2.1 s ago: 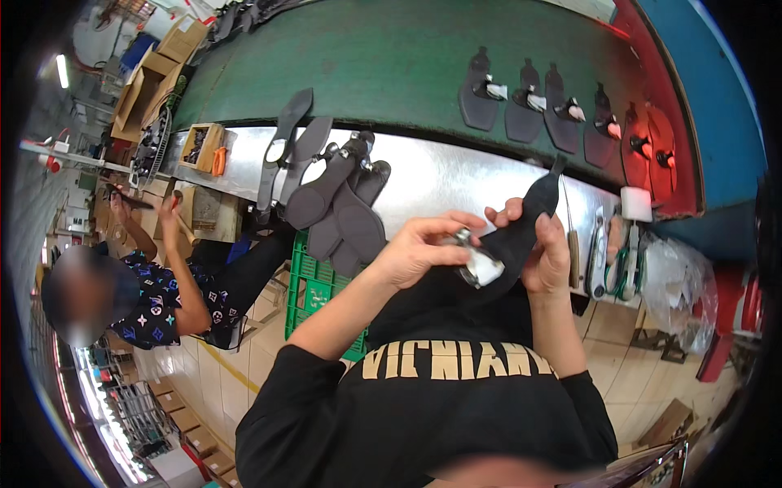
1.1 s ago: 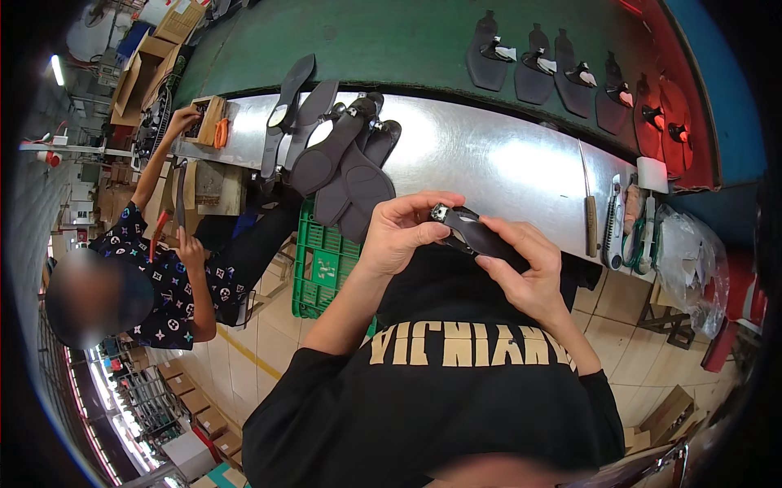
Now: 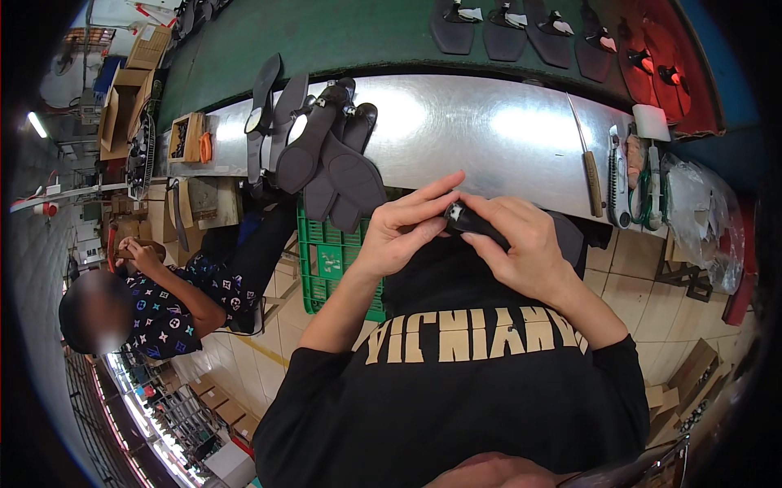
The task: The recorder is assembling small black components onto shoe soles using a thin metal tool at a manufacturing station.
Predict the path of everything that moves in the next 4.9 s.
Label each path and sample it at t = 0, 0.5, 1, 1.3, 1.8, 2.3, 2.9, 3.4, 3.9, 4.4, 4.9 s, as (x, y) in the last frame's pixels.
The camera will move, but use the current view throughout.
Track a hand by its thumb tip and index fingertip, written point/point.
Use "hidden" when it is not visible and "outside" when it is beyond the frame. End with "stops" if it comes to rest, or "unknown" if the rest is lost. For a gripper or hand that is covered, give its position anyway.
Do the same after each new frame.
black shoe sole: (499, 229) (501, 231) (497, 233) (499, 224) (507, 230) (503, 234) (431, 120) (448, 124) (465, 139) (484, 145) (486, 167)
black heel with metal tip: (457, 217) (458, 214) (457, 212) (447, 211) (445, 230) (444, 235) (386, 192) (420, 200) (427, 206) (414, 198) (399, 214)
thin metal tool with wooden handle: (588, 161) (588, 161) (588, 161) (588, 161) (588, 161) (588, 161) (583, 146) (452, 211) (461, 209) (450, 220) (440, 213)
left hand: (439, 226)/(459, 197) (443, 221)/(459, 188) (444, 215)/(461, 185) (439, 205)/(455, 175) (443, 211)/(465, 207) (452, 219)/(460, 218) (384, 171)/(394, 155) (411, 165)/(425, 168) (418, 171)/(427, 175) (371, 167)/(422, 177) (331, 189)/(410, 185)
right hand: (476, 236)/(471, 199) (472, 239)/(469, 225) (469, 245)/(471, 228) (471, 242)/(471, 228) (473, 231)/(485, 228) (472, 232)/(484, 226) (589, 158)/(590, 137) (463, 222)/(451, 174) (469, 215)/(458, 182) (453, 226)/(445, 193) (453, 222)/(450, 217)

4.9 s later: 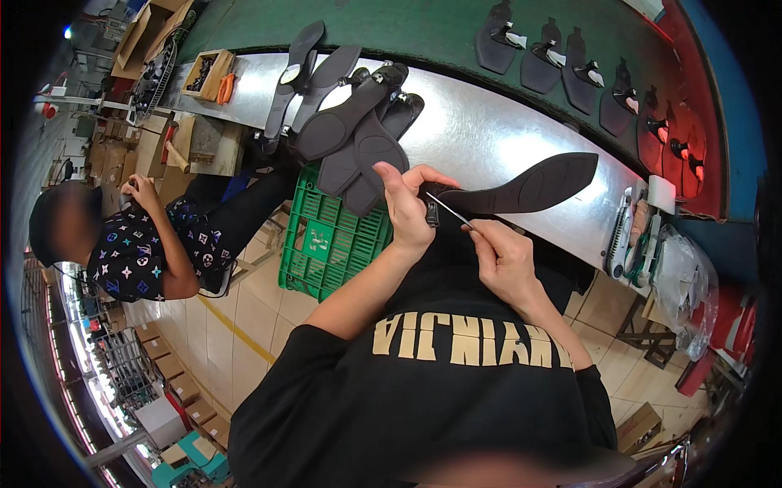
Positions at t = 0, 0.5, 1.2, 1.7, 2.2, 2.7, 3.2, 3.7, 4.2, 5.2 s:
black shoe sole: (525, 192) (424, 115) (369, 127) stops
black heel with metal tip: (433, 211) (440, 208) hidden hidden hidden (379, 61) stops
thin metal tool with wooden handle: (464, 221) (464, 208) (547, 193) (594, 188) (602, 203) (601, 208) stops
black shoe sole: (494, 45) (494, 45) (494, 45) (494, 45) (497, 26) (578, 213) (513, 220) (511, 222) (514, 226) (517, 236)
black heel with metal tip: (510, 37) (510, 37) (510, 37) (499, 31) (492, 19) (483, 175) (467, 195) (471, 198) (471, 198) (487, 218)
left hand: (372, 167)/(446, 186) (409, 154)/(445, 164) (401, 32)/(364, 55) (499, 33)/(482, 16) (493, 28)/(485, 15) (476, 177)/(486, 155) (460, 200)/(466, 171) (466, 205)/(473, 175) (464, 208)/(474, 180) (463, 217)/(491, 194)
right hand: (476, 233)/(474, 227) (478, 226)/(479, 225) (558, 208)/(557, 196) (596, 211)/(605, 188) (603, 212)/(612, 191) (575, 206)/(586, 186) (508, 243)/(517, 197) (508, 243)/(516, 202) (510, 241)/(516, 204) (505, 239)/(504, 217)

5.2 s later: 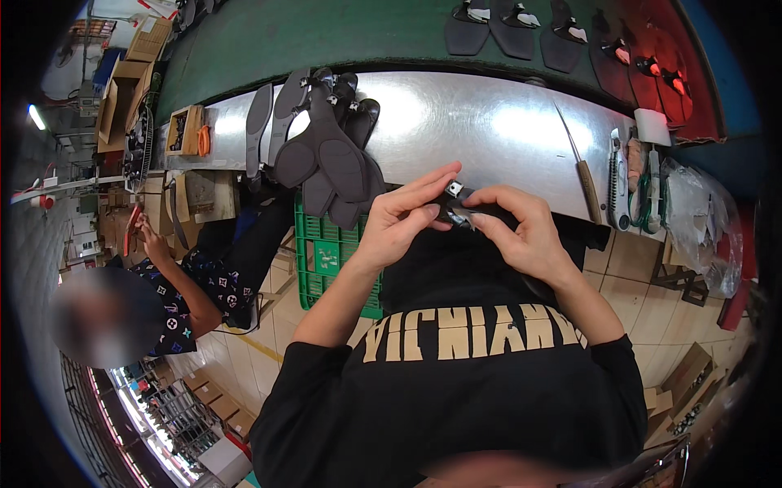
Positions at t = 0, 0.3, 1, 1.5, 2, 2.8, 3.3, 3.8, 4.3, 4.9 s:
thin metal tool with wooden handle: (582, 166) (582, 166) (582, 166) (582, 166) (582, 166) (582, 166) (574, 151) (472, 216) (465, 226) (459, 210)
black shoe sole: (495, 213) (494, 216) (490, 220) (493, 222) (499, 230) (501, 232) (478, 150) (500, 134) (513, 152) (502, 185)
black heel with metal tip: (455, 204) (452, 201) (451, 198) (457, 198) (449, 219) (446, 238) (428, 206) (447, 214) (434, 202) (421, 204)
left hand: (434, 208)/(454, 179) (436, 209)/(453, 175) (442, 207)/(455, 176) (447, 205)/(459, 178) (440, 197)/(457, 177) (456, 221)/(463, 216) (419, 188)/(432, 175) (442, 169)/(454, 173) (393, 158)/(445, 176) (352, 182)/(439, 180)
right hand: (480, 220)/(473, 198) (478, 221)/(473, 209) (469, 233)/(474, 217) (473, 231)/(479, 218) (478, 230)/(481, 215) (478, 230)/(483, 223) (573, 165)/(581, 141) (484, 225)/(476, 188) (476, 231)/(470, 188) (479, 221)/(466, 212)

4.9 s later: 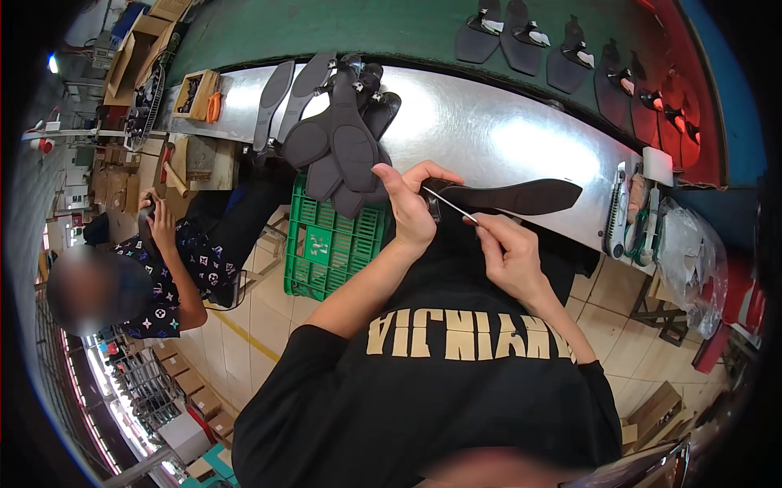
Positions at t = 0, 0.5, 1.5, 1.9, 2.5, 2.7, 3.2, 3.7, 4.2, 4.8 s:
thin metal tool with wooden handle: (467, 216) (472, 205) (552, 189) (541, 183) (550, 174) (550, 181) (408, 257) (497, 217) (492, 219) (467, 254)
black shoe sole: (513, 198) (467, 109) (330, 199) (341, 131) (341, 138) stops
black heel with metal tip: (433, 204) (433, 204) (263, 161) (313, 67) stops
black sole with attached heel: hidden (317, 253) (317, 253) (317, 253) (327, 250) (325, 251) (393, 214) (442, 244) (435, 255) (451, 280)
left hand: (370, 170)/(452, 183) (405, 143)/(449, 165) (298, 148)/(302, 147) (330, 48)/(324, 45) (352, 286)/(355, 264) (345, 275)/(346, 259) (376, 209)/(351, 199) (447, 182)/(462, 161) (434, 180)/(470, 193) (418, 199)/(465, 245)
right hand: (484, 229)/(473, 219) (485, 223)/(484, 217) (552, 197)/(544, 199) (543, 193)/(538, 188) (554, 189)/(551, 178) (550, 192)/(547, 185) (415, 250)/(413, 224) (462, 235)/(463, 242) (501, 233)/(489, 199) (474, 269)/(465, 221)

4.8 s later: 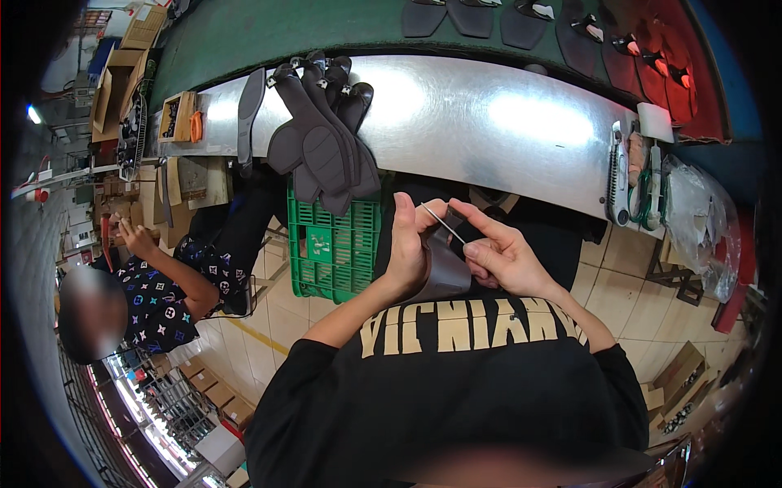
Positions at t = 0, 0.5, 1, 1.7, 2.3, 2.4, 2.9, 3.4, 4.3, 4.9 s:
thin metal tool with wooden handle: (459, 238) (465, 235) (451, 253) (461, 260) (457, 255) (460, 254) (462, 270) (462, 254) (469, 236) (566, 195)
black sole with attached heel: (442, 268) (441, 278) (436, 275) (444, 298) (451, 280) (454, 285) (448, 303) (450, 285) (448, 285) (248, 86)
left hand: (397, 188)/(456, 229) (417, 212)/(453, 243) (409, 195)/(470, 221) (447, 265)/(473, 246) (444, 246)/(473, 223) (451, 259)/(473, 224) (443, 295)/(477, 255) (446, 264)/(474, 239) (447, 267)/(462, 261) (191, 149)/(184, 140)
right hand: (468, 253)/(454, 204) (472, 253)/(453, 221) (462, 269)/(448, 217) (470, 272)/(453, 238) (467, 269)/(454, 222) (468, 269)/(455, 224) (472, 276)/(455, 246) (472, 266)/(454, 227) (480, 251)/(457, 230) (564, 159)/(549, 137)

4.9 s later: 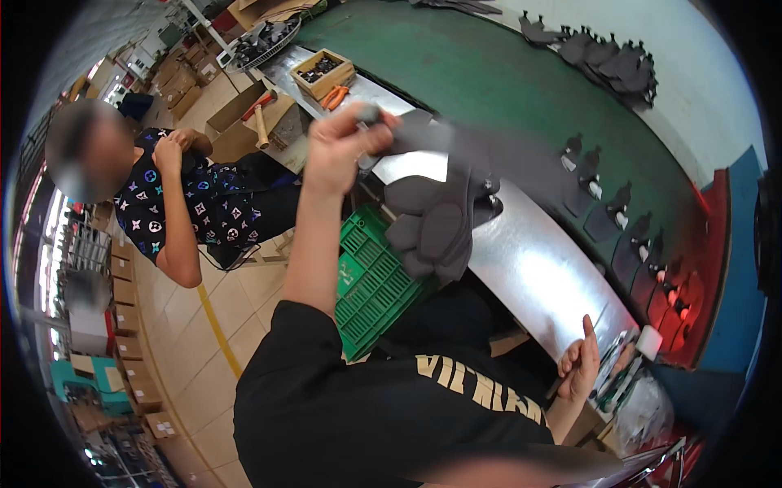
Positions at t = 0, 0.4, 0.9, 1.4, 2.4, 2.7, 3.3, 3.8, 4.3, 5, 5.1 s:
thin metal tool with wooden handle: (574, 360) (591, 324) (597, 332) (594, 337) (596, 350) stops
black sole with attached heel: (470, 146) (393, 135) (393, 135) (393, 135) (393, 135) (393, 135) (393, 135) (393, 135) (393, 135) hidden hidden
black shoe sole: (604, 228) (604, 228) (604, 228) (604, 228) (597, 341) (565, 340) (566, 348) (548, 343) (544, 344) (541, 352) (541, 352)
black heel with metal tip: hidden (559, 156) (559, 156) (567, 153) (568, 319) (531, 310) (523, 315) (523, 319) (519, 317) (518, 323) (517, 325)
left hand: (393, 139)/(393, 126) (339, 131)/(321, 124) (564, 149)/(560, 118) (566, 160)/(558, 149) (551, 318)/(562, 308) (516, 307)/(531, 293) (508, 303)/(522, 292) (511, 313)/(526, 299) (508, 318)/(522, 300) (505, 327)/(524, 311) (502, 327)/(523, 314)
right hand: (588, 337)/(585, 318) (583, 334)/(591, 317) (591, 346)/(606, 324) (584, 351)/(604, 327) (608, 349)/(609, 318) (540, 354)/(568, 341) (557, 359)/(554, 334) (530, 356)/(556, 325) (527, 357)/(547, 329) stops

